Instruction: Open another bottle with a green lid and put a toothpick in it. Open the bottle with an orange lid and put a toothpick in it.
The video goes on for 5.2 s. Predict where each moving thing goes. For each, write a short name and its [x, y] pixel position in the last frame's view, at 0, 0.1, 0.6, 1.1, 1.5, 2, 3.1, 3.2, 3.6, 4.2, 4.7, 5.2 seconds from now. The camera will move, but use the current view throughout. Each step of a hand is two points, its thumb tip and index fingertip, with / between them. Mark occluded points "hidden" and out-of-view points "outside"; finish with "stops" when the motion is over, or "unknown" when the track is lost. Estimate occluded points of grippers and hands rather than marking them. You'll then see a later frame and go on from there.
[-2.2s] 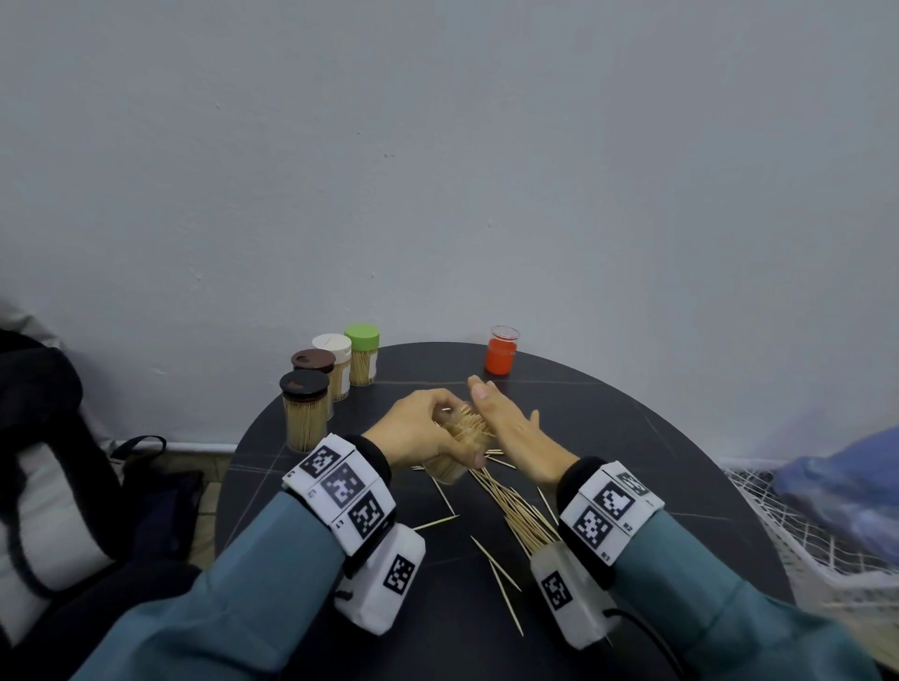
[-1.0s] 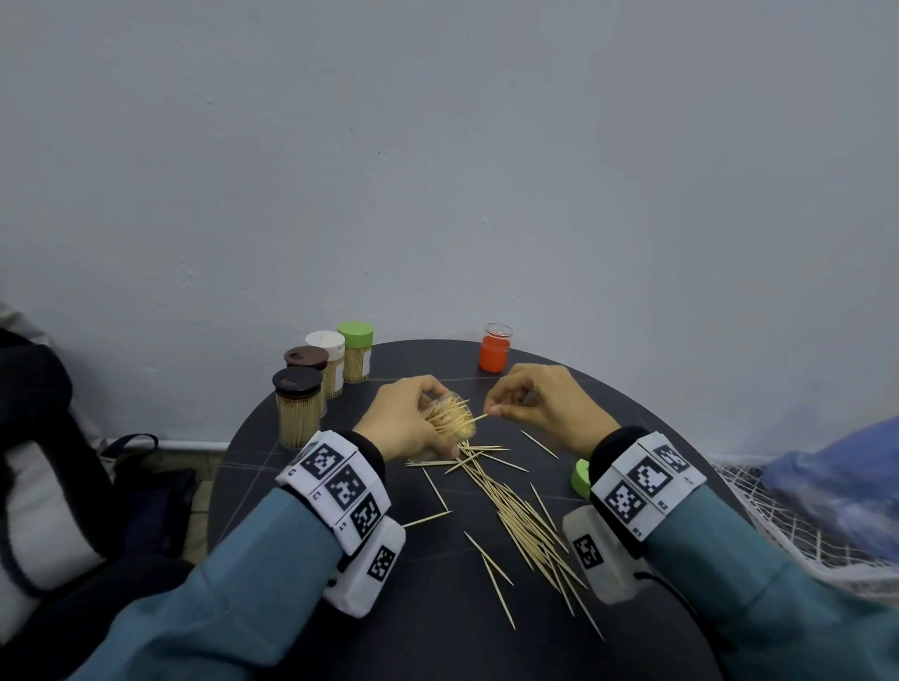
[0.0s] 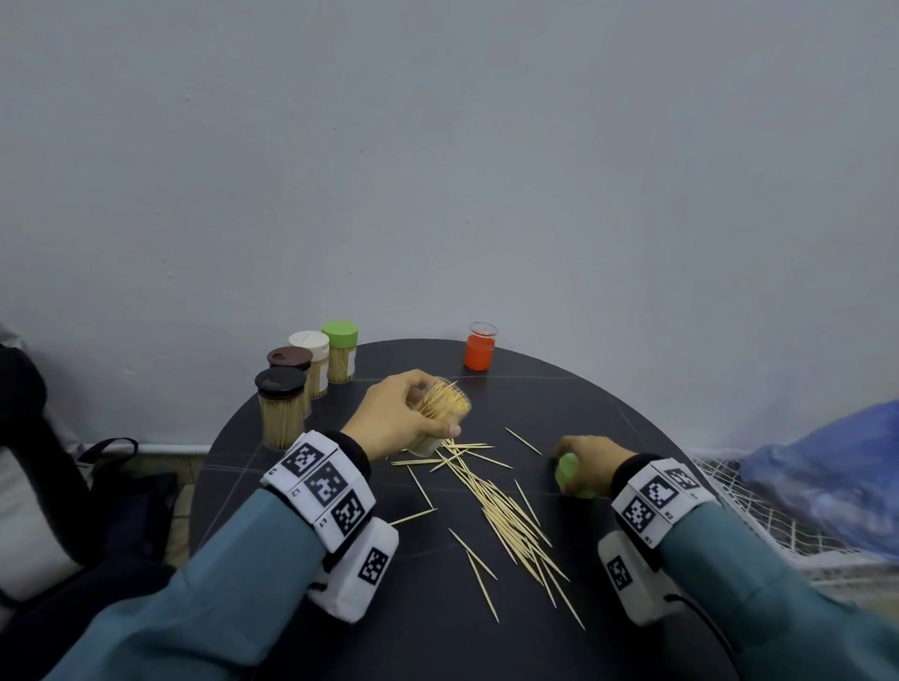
clear toothpick bottle: [437, 414] [436, 413] [436, 417] [422, 428] [414, 414] [395, 416] [359, 396] [349, 384] stops
green bottle lid: [569, 475] [569, 462] [466, 396] [444, 399] [434, 394] [412, 378] [369, 352] [367, 353] [361, 354] [351, 357] stops
orange toothpick container: [479, 352] [479, 352] [479, 352] [479, 352] [479, 352] [479, 352] [479, 352] [479, 352] [479, 352] [485, 356] [479, 354] [478, 379]
clear plastic cap: [482, 330] [482, 330] [482, 330] [482, 330] [482, 330] [482, 330] [482, 330] [482, 330] [482, 330] [492, 334] [494, 327] [502, 356]
left hand: [462, 429]/[447, 389] [461, 425]/[446, 385] [460, 439]/[447, 393] [453, 436]/[440, 395] [442, 435]/[428, 389] [417, 414]/[393, 369] [378, 375]/[361, 334] [386, 367]/[374, 329] [470, 344]/[466, 320] [491, 364]/[492, 330] [493, 348]/[497, 320] [504, 385]/[500, 341]
right hand: [562, 475]/[554, 451] [557, 454]/[555, 437] [457, 370]/[446, 376] [429, 382]/[429, 378] [413, 383]/[422, 375] [509, 443]/[493, 423] [500, 448]/[483, 434] [500, 448]/[484, 435] [497, 447]/[483, 434] [497, 445]/[481, 433] [503, 447]/[483, 436] [504, 382]/[496, 399]

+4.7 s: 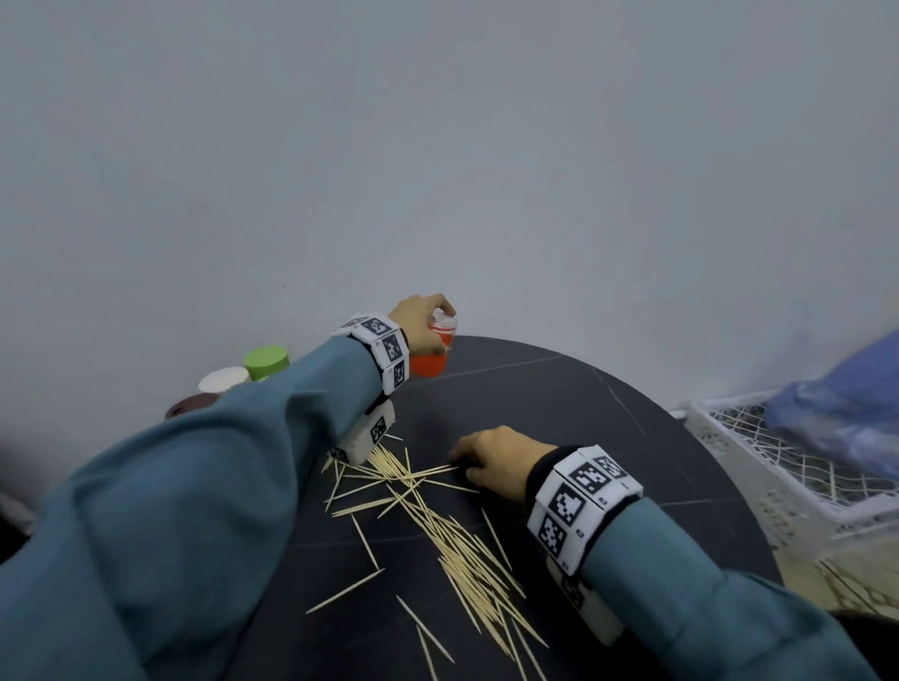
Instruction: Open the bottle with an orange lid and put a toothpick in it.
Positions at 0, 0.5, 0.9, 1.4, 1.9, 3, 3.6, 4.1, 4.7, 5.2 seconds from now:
orange toothpick container: [431, 355] [407, 403] [394, 445] [389, 450] [364, 428] [353, 427] [354, 429] [358, 433] [370, 450] [381, 450]
clear plastic cap: [442, 322] [420, 376] [387, 420] [374, 426] [533, 502] [466, 595] stops
small bunch of toothpicks: hidden hidden hidden hidden hidden [475, 557] [472, 518] [490, 485] [454, 390] [390, 417]
left hand: [445, 346]/[448, 311] [439, 405]/[430, 349] [428, 468]/[406, 408] [410, 466]/[402, 412] [384, 442]/[373, 390] [376, 443]/[359, 388] [377, 445]/[361, 386] [383, 448]/[367, 388] [396, 461]/[383, 407] [400, 452]/[386, 407]
right hand: [468, 466]/[447, 453] [449, 395]/[447, 412] [380, 425]/[403, 387] [425, 420]/[411, 373] [558, 493]/[550, 453] [453, 583]/[489, 532] [462, 523]/[479, 496] [469, 483]/[477, 473] [442, 372]/[440, 378] [372, 384]/[385, 382]

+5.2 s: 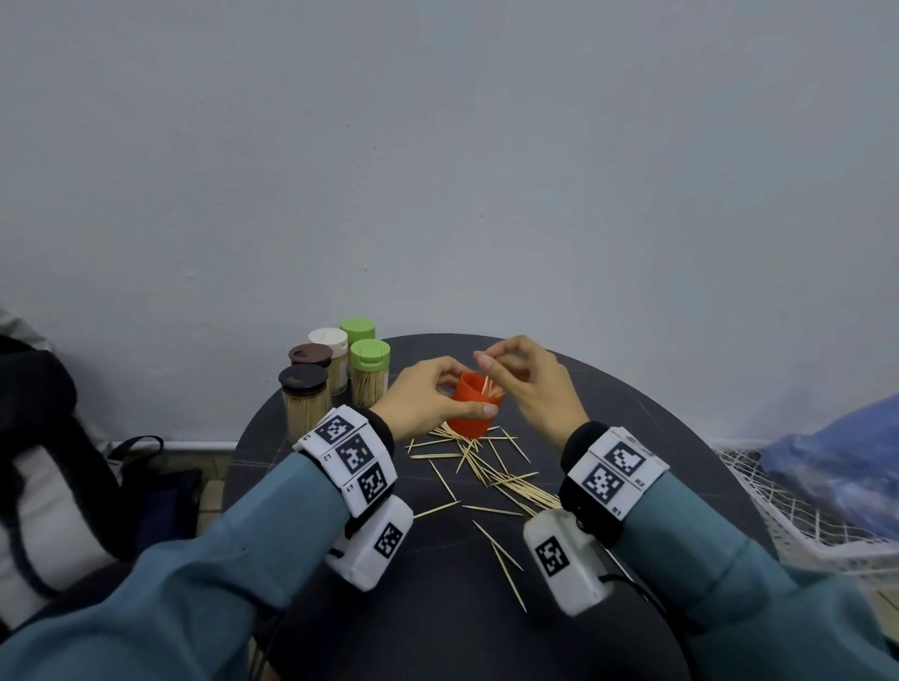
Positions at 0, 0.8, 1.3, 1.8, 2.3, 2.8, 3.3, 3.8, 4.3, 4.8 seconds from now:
small bunch of toothpicks: hidden [532, 494] [526, 492] [524, 470] [537, 418] [515, 352] [518, 356] [501, 358] [496, 367] [496, 378]
right hand: [481, 351]/[487, 353] [521, 503]/[533, 477] [520, 487]/[525, 472] [520, 461]/[527, 461] [531, 416]/[534, 409] [506, 344]/[506, 332] [507, 346]/[511, 335] [497, 344]/[500, 338] [496, 359]/[494, 338] [507, 358]/[492, 352]

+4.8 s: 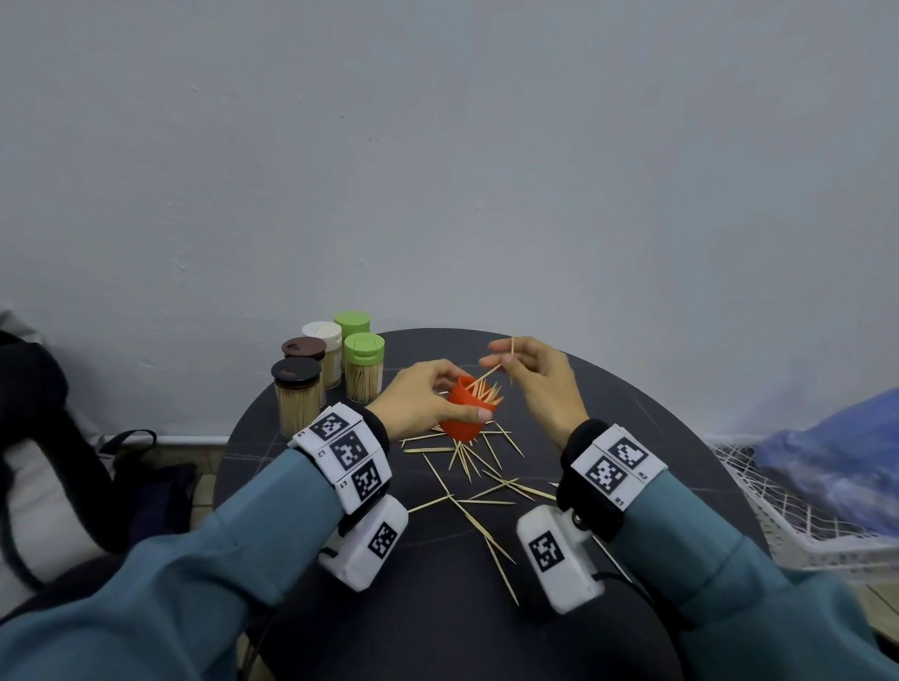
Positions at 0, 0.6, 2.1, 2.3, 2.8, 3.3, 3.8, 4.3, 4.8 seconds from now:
orange toothpick container: [468, 409] [469, 407] [418, 366] [419, 367] [424, 371] [433, 380] [437, 381] [421, 373] [390, 343]
small bunch of toothpicks: [490, 372] [487, 390] hidden hidden hidden hidden hidden hidden hidden
small bunch of toothpicks: hidden hidden [429, 427] [438, 430] [469, 427] [501, 366] [459, 327] [440, 353] hidden
left hand: [488, 412]/[472, 376] [489, 411]/[472, 377] [437, 362]/[414, 335] [439, 364]/[417, 336] [443, 369]/[422, 340] [453, 382]/[432, 352] [457, 383]/[435, 354] [439, 368]/[417, 339] [408, 337]/[385, 312]
right hand: [502, 351]/[487, 346] [495, 357]/[472, 350] [422, 427]/[427, 408] [432, 426]/[437, 407] [457, 426]/[468, 414] [494, 349]/[493, 350] [449, 312]/[449, 319] [461, 311]/[452, 320] [401, 427]/[430, 390]

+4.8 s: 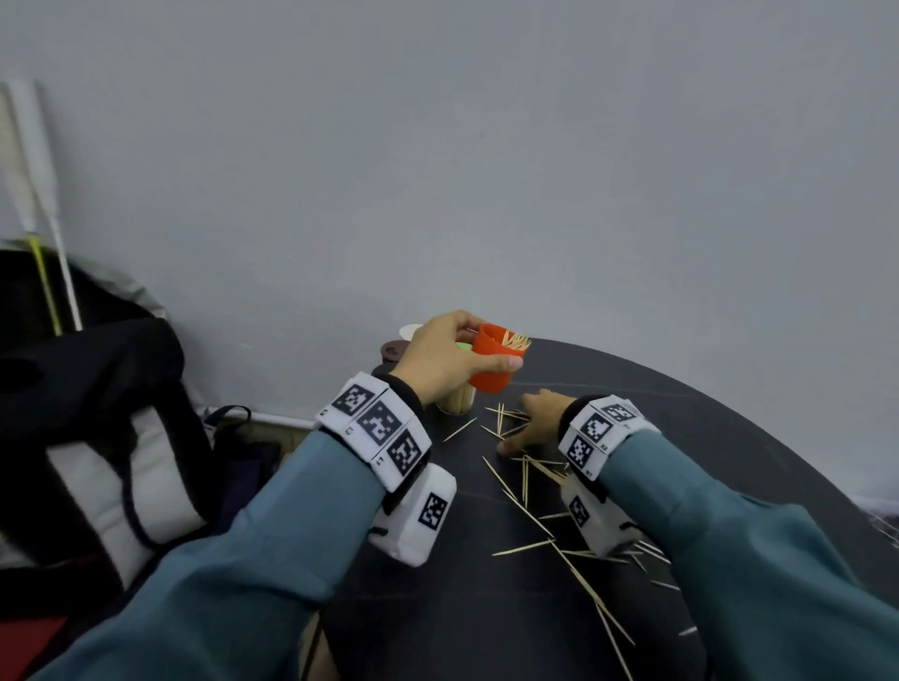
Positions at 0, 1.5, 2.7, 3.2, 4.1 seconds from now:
orange toothpick container: [494, 359] [499, 368] [492, 365] [452, 353] [508, 369]
left hand: [517, 356]/[490, 323] [524, 368]/[494, 335] [513, 362]/[484, 327] [473, 348]/[444, 314] [534, 370]/[505, 336]
right hand: [492, 447]/[522, 408] [538, 424]/[547, 424] [546, 332]/[534, 327] [508, 440]/[465, 426] [569, 488]/[578, 461]

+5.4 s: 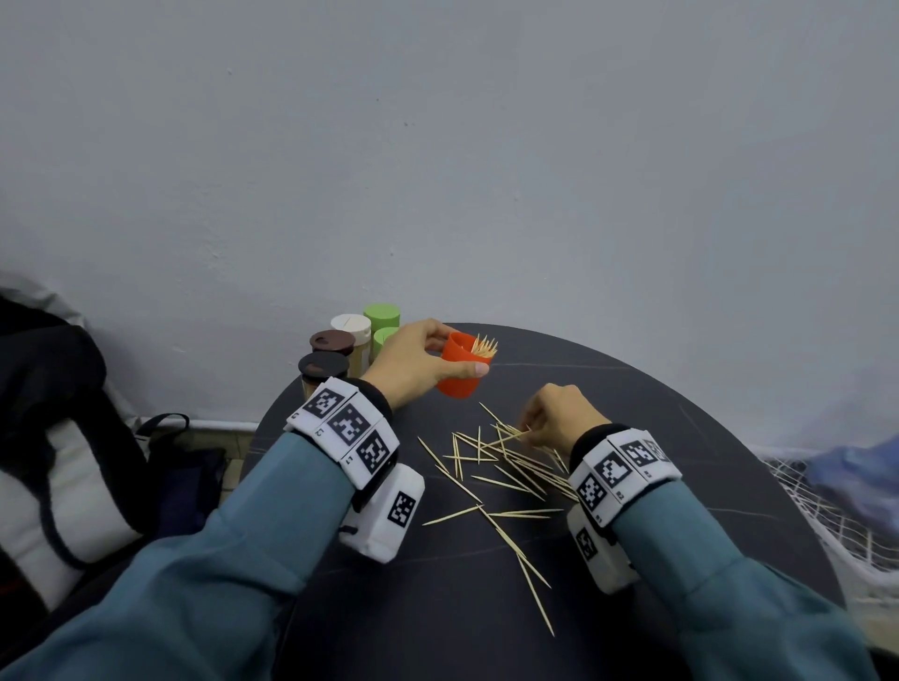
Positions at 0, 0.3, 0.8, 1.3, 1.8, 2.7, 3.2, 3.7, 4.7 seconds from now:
orange toothpick container: [462, 365] [467, 370] [479, 375] [486, 376] [464, 358] [452, 354] [450, 356] [456, 358] [479, 370]
small bunch of toothpicks: [518, 434] [528, 428] [564, 328] [492, 342] [482, 339] hidden hidden hidden hidden
small bunch of toothpicks: hidden hidden hidden hidden hidden [472, 459] [472, 453] [498, 426] [497, 352]
left hand: [483, 364]/[459, 332] [489, 369]/[465, 338] [501, 378]/[477, 345] [505, 379]/[483, 346] [481, 356]/[455, 325] [473, 350]/[449, 320] [470, 353]/[448, 324] [476, 357]/[454, 327] [500, 373]/[479, 339]
right hand: [520, 434]/[519, 427] [531, 432]/[529, 422] [549, 317]/[558, 304] [489, 320]/[490, 301] [517, 384]/[506, 370] [452, 467]/[474, 444] [473, 450]/[480, 432] [495, 424]/[497, 418] [525, 308]/[511, 309]

